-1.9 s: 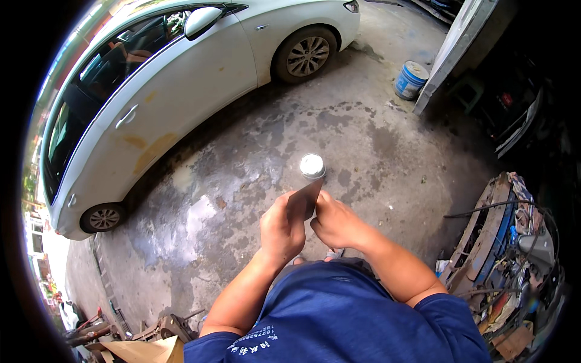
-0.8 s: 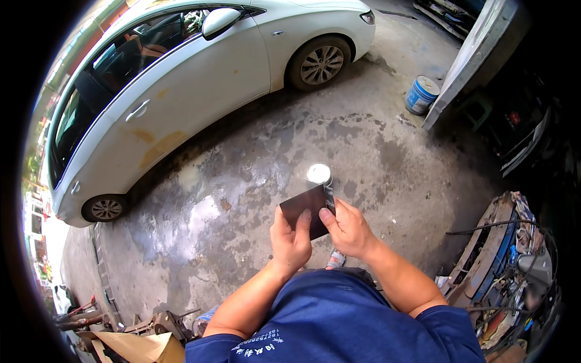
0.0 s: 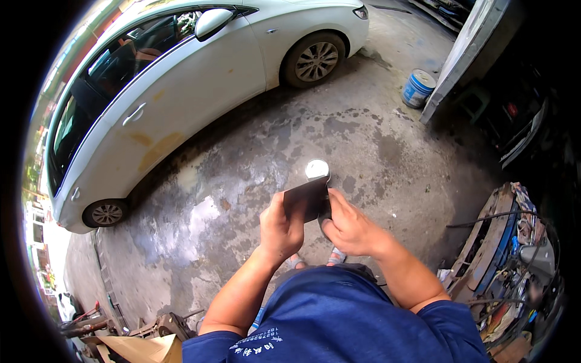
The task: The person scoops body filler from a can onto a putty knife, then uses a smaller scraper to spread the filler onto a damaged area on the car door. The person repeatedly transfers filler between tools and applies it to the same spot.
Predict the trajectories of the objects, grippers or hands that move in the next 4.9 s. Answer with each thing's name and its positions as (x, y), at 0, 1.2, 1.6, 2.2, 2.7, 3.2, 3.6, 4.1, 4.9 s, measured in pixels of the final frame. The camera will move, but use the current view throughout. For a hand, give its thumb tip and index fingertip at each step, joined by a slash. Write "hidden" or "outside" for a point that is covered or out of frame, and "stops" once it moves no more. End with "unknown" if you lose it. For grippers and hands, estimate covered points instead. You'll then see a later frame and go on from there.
wide steel putty scraper: (305, 201) (285, 220) (253, 217) (245, 234) (261, 242) (283, 243) (305, 244) (280, 216) (278, 198)
smaller dark steel scraper: (325, 211) (323, 207) (295, 174) (279, 219) (293, 195) (295, 211) (317, 214) (290, 204) (282, 185)
small white hardener tube: (317, 169) (317, 169) (317, 169) (317, 169) (317, 169) (317, 169) (317, 169) (317, 169) (329, 163)
left hand: (300, 203)/(300, 191) (280, 210)/(279, 194) (248, 213)/(247, 203) (250, 199)/(254, 201) (260, 215)/(261, 222) (286, 215)/(281, 226) (311, 219)/(307, 225) (283, 203)/(284, 204) (276, 186)/(274, 186)
right hand: (328, 218)/(317, 197) (321, 195)/(313, 198) (291, 167)/(296, 173) (272, 216)/(285, 208) (287, 187)/(296, 189) (315, 175)/(316, 184) (315, 205)/(312, 199) (338, 197)/(340, 199) (329, 170)/(336, 164)

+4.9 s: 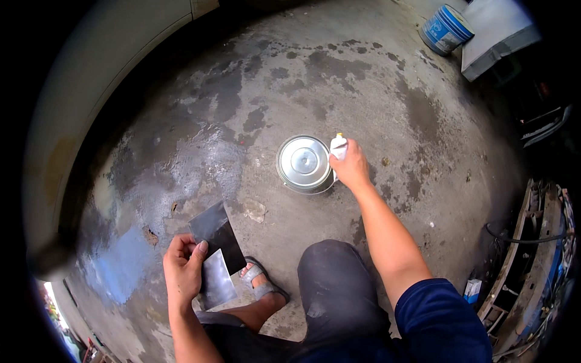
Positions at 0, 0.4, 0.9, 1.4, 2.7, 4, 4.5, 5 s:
wide steel putty scraper: (216, 280) (221, 275) (221, 280) (214, 273) (202, 257) (189, 263) (202, 288) (222, 265)
smaller dark steel scraper: (219, 236) (233, 233) (225, 239) (229, 242) (324, 180) hidden hidden (320, 155)
small white hardener tube: (339, 149) (342, 225) (337, 225) stops
round metal can lid: (304, 162) (304, 162) (306, 162) (375, 176) (446, 337) stops
left hand: (203, 242)/(199, 243) (215, 236)/(213, 244) (207, 243)/(200, 233) (199, 230)/(200, 237) (197, 218)/(212, 233) (199, 259)/(181, 242) (187, 248)/(192, 268) (208, 231)/(217, 243)
right hand: (332, 160)/(346, 146) (344, 212)/(352, 203) (331, 156)/(334, 151) (387, 184)/(392, 178) (340, 187)/(332, 173) (300, 158)/(297, 156) (306, 171)/(304, 171) (337, 157)/(326, 152)

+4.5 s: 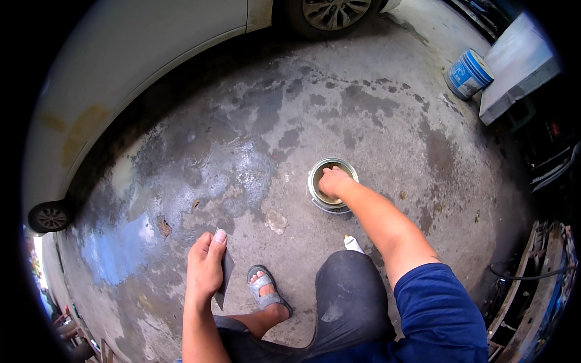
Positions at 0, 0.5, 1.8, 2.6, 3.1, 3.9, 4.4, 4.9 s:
wide steel putty scraper: (223, 275) (245, 259) (317, 234) (313, 193) (298, 203) (307, 203) (274, 181) (296, 208)
smaller dark steel scraper: hidden (349, 176) (361, 218) (354, 215) (405, 195) (348, 232) (340, 216) (389, 184)
left hand: (219, 232)/(216, 254) (241, 223)/(244, 237) (308, 234)/(314, 206) (304, 226)/(300, 174) (283, 217)/(290, 184) (297, 210)/(289, 176) (276, 220)/(262, 175) (282, 221)/(288, 192)
right hand: (331, 191)/(328, 192) (364, 179)/(355, 174) (388, 234)/(384, 234) (374, 222)/(369, 194) (408, 214)/(416, 192) (358, 219)/(344, 197) (350, 216)/(351, 191) (401, 204)/(405, 166)

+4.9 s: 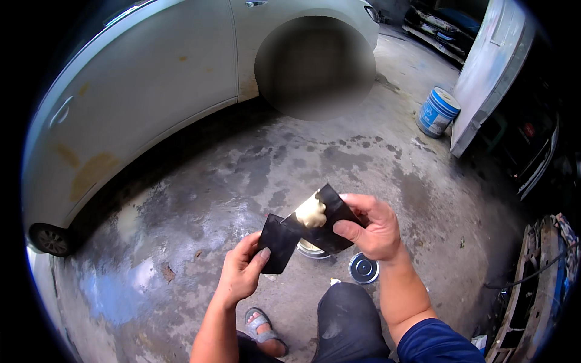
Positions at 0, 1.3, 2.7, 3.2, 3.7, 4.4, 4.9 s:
wide steel putty scraper: (277, 245) (221, 251) (255, 255) (296, 258) (289, 267) (292, 244) (287, 247)
smaller dark steel scraper: (324, 221) hidden (323, 222) (336, 225) (320, 254) (343, 221) (316, 244)
left hand: (268, 254)/(271, 235) (212, 254)/(206, 236) (249, 258)/(248, 242) (289, 258)/(289, 242) (287, 264)/(291, 246) (281, 252)/(281, 232) (286, 260)/(292, 241)
right hand: (335, 232)/(331, 209) (307, 235)/(306, 234) (337, 224)/(330, 220) (361, 234)/(359, 227) (344, 266)/(342, 266) (355, 233)/(354, 220) (327, 246)/(323, 227)

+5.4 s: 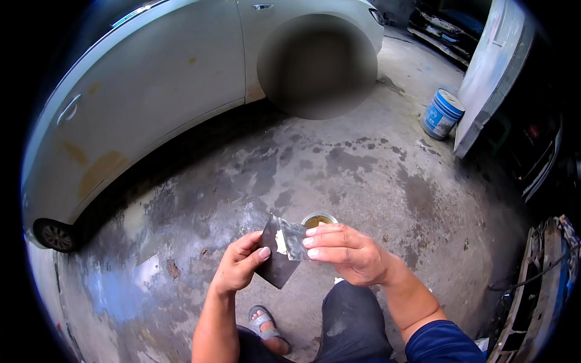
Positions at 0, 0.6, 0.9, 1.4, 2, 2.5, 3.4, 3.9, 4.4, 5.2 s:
wide steel putty scraper: (277, 254) (273, 230) (274, 231) (279, 233) (276, 252) (245, 257) (236, 257) (243, 240) (253, 231) (270, 235)
smaller dark steel scraper: (296, 240) (310, 264) (325, 223) (310, 231) (297, 223) (285, 240) (277, 256) (272, 266) (307, 233) (298, 236)
left hand: (267, 249)/(275, 233) (267, 234)/(268, 217) (264, 236)/(261, 216) (281, 249)/(284, 227) (263, 252)/(270, 232) (240, 257)/(267, 254) (235, 254)/(263, 245) (242, 245)/(260, 239) (245, 236)/(243, 233) (271, 251)/(274, 228)
right hand: (331, 252)/(315, 252) (319, 254)/(310, 234) (332, 219)/(327, 206) (317, 227)/(314, 210) (324, 235)/(307, 234) (295, 236)/(285, 219) (286, 251)/(277, 238) (284, 257)/(272, 241) (310, 235)/(300, 221) (304, 231)/(302, 215)

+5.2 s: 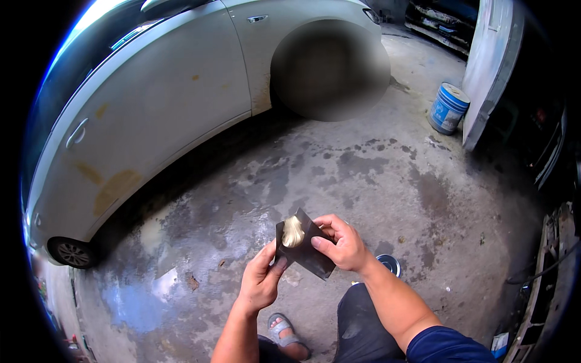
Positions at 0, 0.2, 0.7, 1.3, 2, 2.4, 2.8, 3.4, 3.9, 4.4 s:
wide steel putty scraper: (281, 245) (277, 248) (284, 261) (278, 239) (268, 238) (288, 249) (300, 257) (247, 239) (253, 242) (252, 240)
smaller dark steel scraper: (309, 244) (315, 226) (304, 235) (314, 246) (332, 241) (320, 255) (312, 216) (257, 212) stops
left hand: (284, 260)/(286, 238) (272, 256)/(274, 239) (274, 262)/(278, 246) (274, 245)/(268, 234) (264, 241)/(259, 230) (283, 250)/(281, 238) (293, 259)/(295, 241) (239, 243)/(239, 227) stops
right hand: (314, 239)/(312, 224) (329, 230)/(320, 206) (332, 248)/(314, 247) (325, 259)/(314, 232) (342, 247)/(333, 231) (319, 245)/(316, 240) (320, 226)/(322, 212) (470, 308)/(425, 243) outside/(485, 325) outside/(469, 338)

